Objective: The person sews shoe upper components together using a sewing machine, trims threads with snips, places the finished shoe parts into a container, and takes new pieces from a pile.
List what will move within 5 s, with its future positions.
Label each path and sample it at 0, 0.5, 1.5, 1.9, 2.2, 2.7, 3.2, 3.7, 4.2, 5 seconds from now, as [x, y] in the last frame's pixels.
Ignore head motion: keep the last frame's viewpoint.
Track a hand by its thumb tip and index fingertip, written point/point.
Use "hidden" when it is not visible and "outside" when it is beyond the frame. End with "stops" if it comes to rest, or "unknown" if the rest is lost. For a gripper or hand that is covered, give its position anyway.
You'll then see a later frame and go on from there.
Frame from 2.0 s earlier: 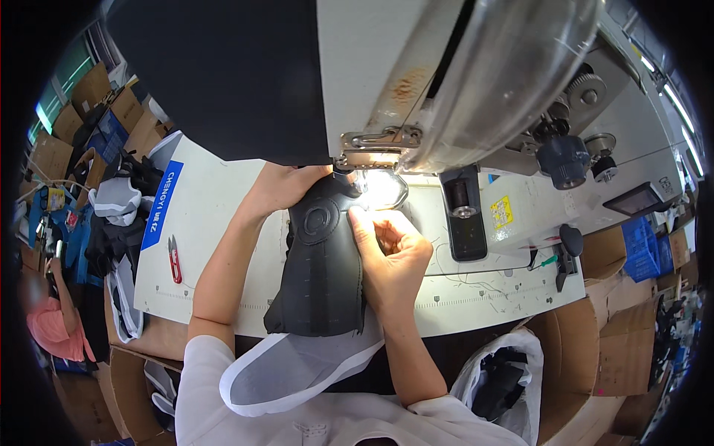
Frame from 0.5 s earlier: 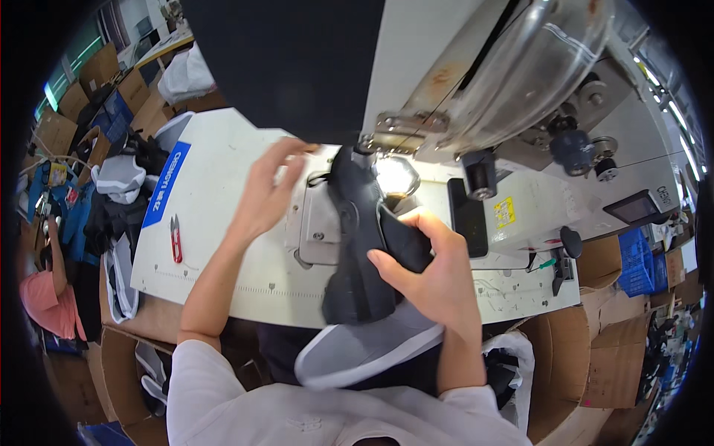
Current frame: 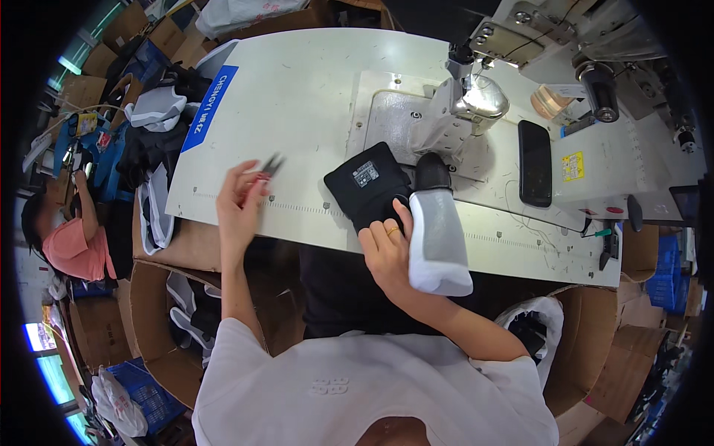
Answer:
black shoe upper with grey-white lining: [411, 212] [411, 215] [557, 377] [508, 337] hidden hidden hidden hidden hidden hidden
red thread snips: [264, 175] [328, 226] [285, 128] [275, 131] stops
black shoe upper with grey-white lining: [156, 209] [156, 209] [156, 209] [156, 209] [156, 209] [157, 209] [96, 202] [291, 88] [357, 143] [400, 143]
left hand: [256, 181]/[256, 166] [335, 227]/[330, 213] [305, 139]/[293, 114] [257, 162]/[247, 138] [212, 190]/[196, 175] [164, 231]/[154, 245] [78, 225]/[71, 220] [264, 204]/[184, 190] [321, 122]/[326, 93] [403, 114]/[428, 104]
right hand: [379, 240]/[380, 249] [382, 241]/[383, 249] [566, 366]/[575, 365] [491, 352]/[501, 349] [570, 290]/[542, 284] [316, 111]/[267, 397] [203, 169]/[215, 188] [337, 123]/[334, 72] [412, 174]/[398, 136] [508, 105]/[508, 105]

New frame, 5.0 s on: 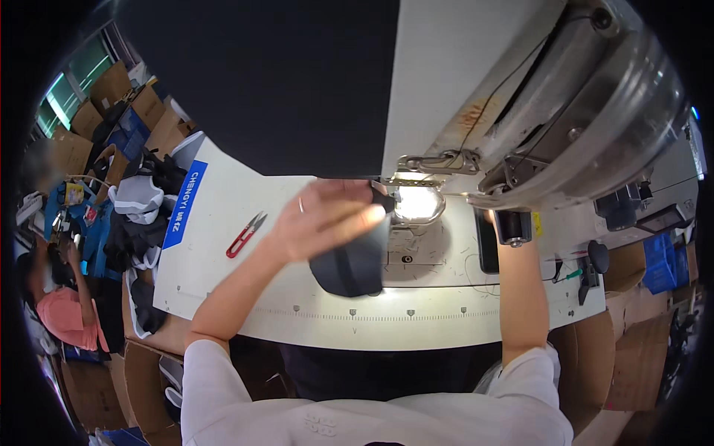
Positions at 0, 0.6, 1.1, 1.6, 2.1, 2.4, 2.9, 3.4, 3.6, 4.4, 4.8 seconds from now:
black shoe upper with grey-white lining: [351, 251] [381, 259] [373, 259] [368, 253] [391, 257] [387, 257] [392, 258] [394, 253] [395, 250] [380, 257] [400, 254]
left hand: [352, 221]/[373, 210] [380, 234]/[382, 206] [372, 229]/[380, 207] [375, 232]/[379, 201] [366, 239]/[381, 223] [362, 234]/[375, 216] [370, 234]/[384, 217] [365, 233]/[384, 214] [367, 229]/[386, 211] [377, 257]/[392, 227] [378, 263]/[397, 238]
right hand: [459, 178]/[461, 177] [442, 230]/[447, 208] [438, 235]/[438, 220] [415, 240]/[421, 214] [405, 243]/[442, 202] [403, 241]/[434, 203] [413, 241]/[442, 194] [468, 242]/[493, 216] [486, 239]/[512, 217] [426, 232]/[435, 217] [415, 244]/[467, 192]

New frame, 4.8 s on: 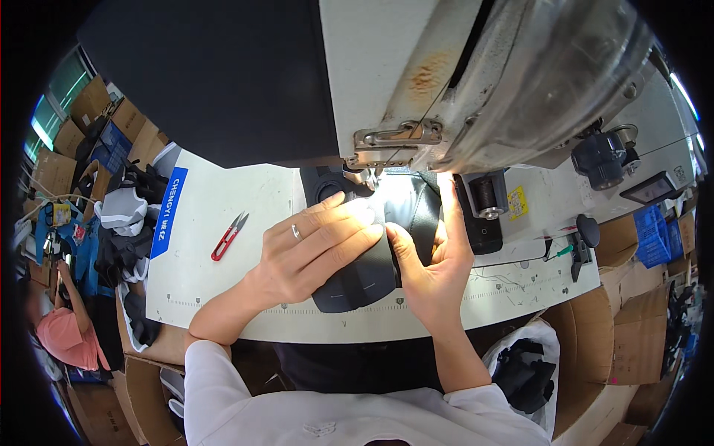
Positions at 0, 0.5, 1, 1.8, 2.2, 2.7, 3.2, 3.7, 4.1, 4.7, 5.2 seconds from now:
black shoe upper with grey-white lining: [374, 240] [371, 228] [377, 220] [378, 210] [380, 203] [381, 204] [382, 196] [374, 194] [376, 187] [367, 183] [341, 177]
left hand: [354, 252]/[371, 225] [355, 239]/[363, 213] [350, 244]/[365, 218] [346, 245]/[367, 236] [334, 231]/[363, 220] [341, 230]/[360, 229] [345, 223]/[362, 219] [344, 216]/[360, 210] [345, 218]/[360, 212] [345, 200]/[359, 194] [316, 189]/[331, 159]
right hand: [391, 229]/[441, 172] [388, 212]/[435, 168] [393, 208]/[437, 161] [400, 211]/[422, 178] [398, 207]/[412, 181] [399, 208]/[413, 184] [394, 218]/[416, 172] [387, 219]/[401, 211] [387, 218]/[397, 219] [383, 212]/[396, 196] [356, 236]/[364, 225]

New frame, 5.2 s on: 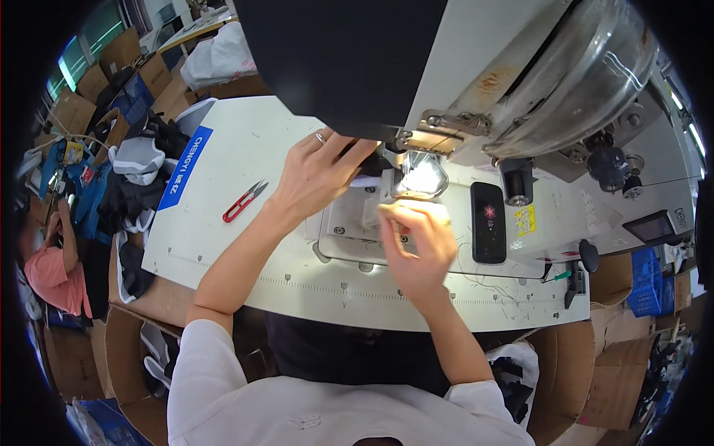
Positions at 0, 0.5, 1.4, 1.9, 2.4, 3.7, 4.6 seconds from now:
black shoe upper with grey-white lining: [374, 163] [295, 248] [315, 281] [364, 251] [366, 243] [368, 245] [394, 245]
left hand: [347, 170]/[370, 143] [285, 245]/[281, 193] [228, 274]/[243, 255] [362, 214]/[359, 208] [365, 201]/[367, 204] [363, 186]/[364, 206] [367, 323]/[368, 274]
right hand: [378, 220]/[390, 210] [340, 263]/[347, 250] [373, 228]/[369, 216] [426, 220]/[433, 204] [427, 221]/[424, 198] [422, 229]/[426, 201] [435, 243]/[420, 230]

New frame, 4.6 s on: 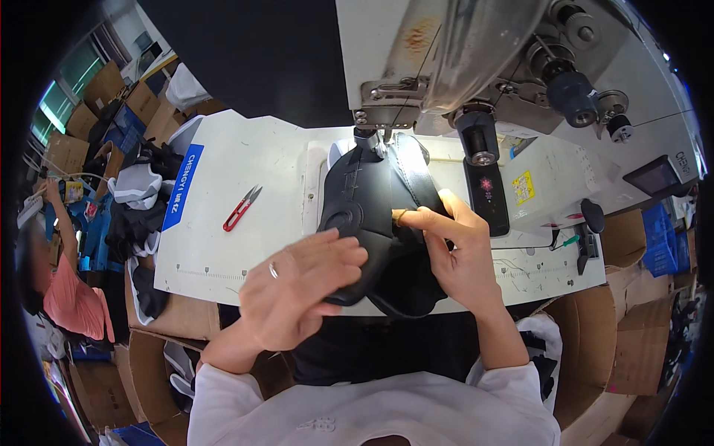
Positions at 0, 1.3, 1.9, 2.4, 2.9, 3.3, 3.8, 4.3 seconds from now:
black shoe upper with grey-white lining: [377, 229] [391, 212] [393, 203] [407, 191] [406, 187] [405, 189] [377, 218] [341, 259]
left hand: [353, 310]/[350, 261] [331, 238]/[370, 217] [334, 239]/[377, 214] [341, 218]/[379, 193] [339, 208]/[379, 184] [342, 204]/[381, 183] [324, 214]/[324, 187] [294, 219]/[309, 217]
right hand: [425, 222]/[406, 211] [437, 214]/[403, 201] [442, 198]/[419, 181] [434, 160]/[435, 161] [433, 166]/[442, 169] [432, 160]/[440, 166] [405, 231]/[407, 170] [379, 277]/[368, 190]

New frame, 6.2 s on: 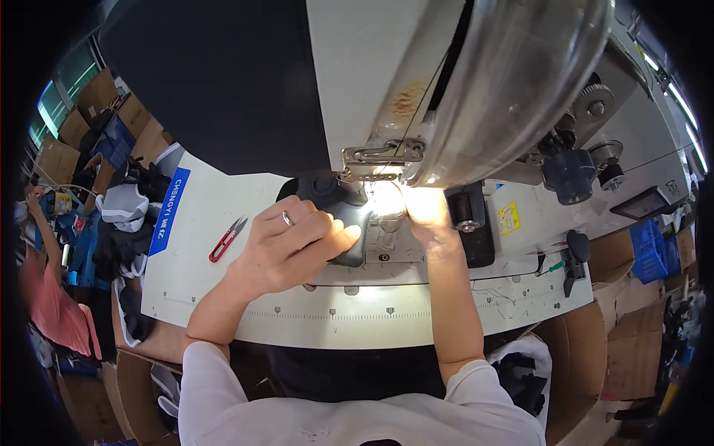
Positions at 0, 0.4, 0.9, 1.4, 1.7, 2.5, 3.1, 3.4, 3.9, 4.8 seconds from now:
black shoe upper with grey-white lining: [332, 217] [332, 215] [339, 212] [331, 201] [242, 197] [291, 297] [334, 267] [332, 265] [326, 265] [366, 241]
left hand: [324, 249]/[345, 234] [323, 246]/[343, 235] [319, 236]/[350, 221] [315, 215]/[320, 191] [193, 145]/[199, 139] [299, 230]/[308, 198] [333, 166]/[332, 158] [330, 168]/[331, 159] [326, 168]/[326, 160] [336, 161]/[329, 153]
right hand: [399, 215]/[394, 180] [402, 201]/[393, 189] [425, 178]/[404, 172] [418, 201]/[426, 189] [290, 231]/[289, 212] [314, 290]/[323, 283] [368, 223]/[372, 227] [366, 223]/[370, 225] [361, 225]/[365, 228] [378, 274]/[396, 225]

